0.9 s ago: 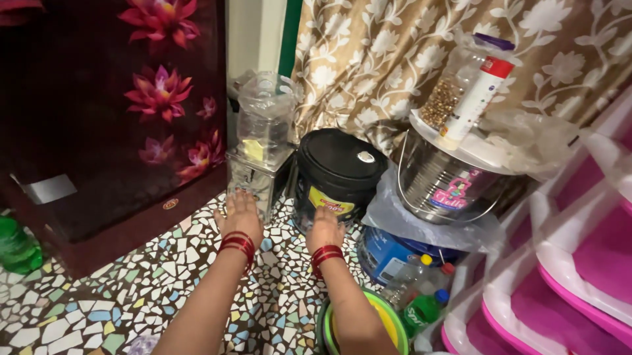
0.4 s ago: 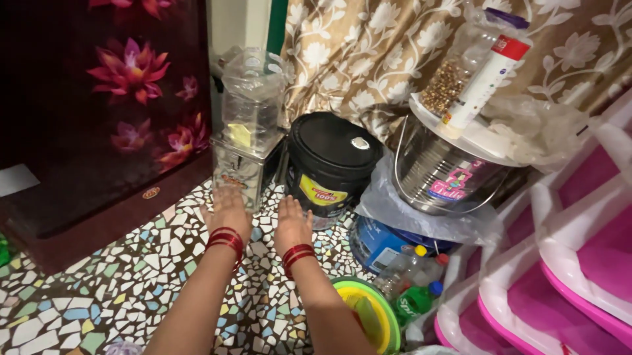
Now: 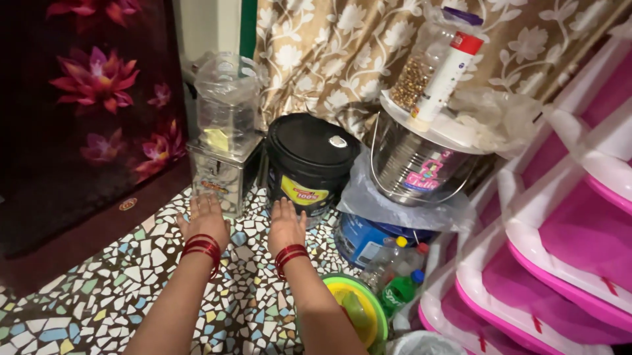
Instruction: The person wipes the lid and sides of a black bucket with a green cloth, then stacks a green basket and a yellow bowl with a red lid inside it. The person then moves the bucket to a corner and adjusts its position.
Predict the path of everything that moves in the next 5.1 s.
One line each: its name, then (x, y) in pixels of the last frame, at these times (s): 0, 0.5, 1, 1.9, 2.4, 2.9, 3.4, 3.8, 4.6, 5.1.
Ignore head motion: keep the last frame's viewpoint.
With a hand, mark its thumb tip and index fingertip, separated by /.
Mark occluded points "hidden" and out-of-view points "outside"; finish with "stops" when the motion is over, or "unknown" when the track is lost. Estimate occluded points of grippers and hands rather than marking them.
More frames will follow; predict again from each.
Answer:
left hand: (225, 221)/(212, 192) (241, 215)/(227, 193) (251, 215)/(239, 193) (258, 214)/(247, 193) (256, 220)/(247, 195) (255, 221)/(243, 196) (257, 227)/(248, 201) (255, 224)/(243, 198) (254, 223)/(242, 197) (233, 227)/(240, 214)
right hand: (280, 225)/(278, 200) (290, 225)/(295, 198) (297, 225)/(303, 201) (296, 230)/(306, 202) (294, 234)/(300, 212) (289, 238)/(297, 213) (281, 241)/(287, 216) (288, 239)/(300, 211) (290, 238)/(301, 210) (270, 214)/(279, 192)

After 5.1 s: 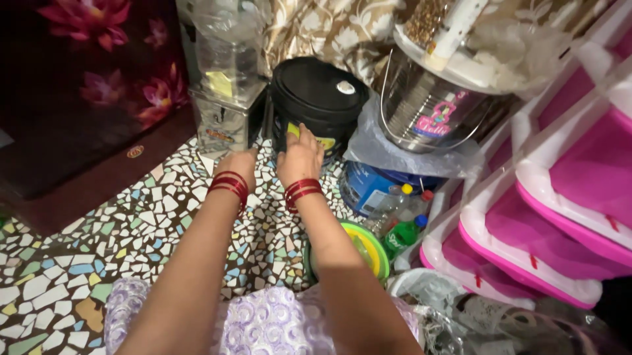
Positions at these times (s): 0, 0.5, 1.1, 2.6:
left hand: (246, 170)/(252, 158) (270, 150)/(256, 131) (255, 160)/(236, 138) (245, 153)/(226, 132)
right hand: (282, 156)/(290, 135) (279, 161)/(289, 133) (282, 174)/(289, 148) (288, 163)/(303, 132)

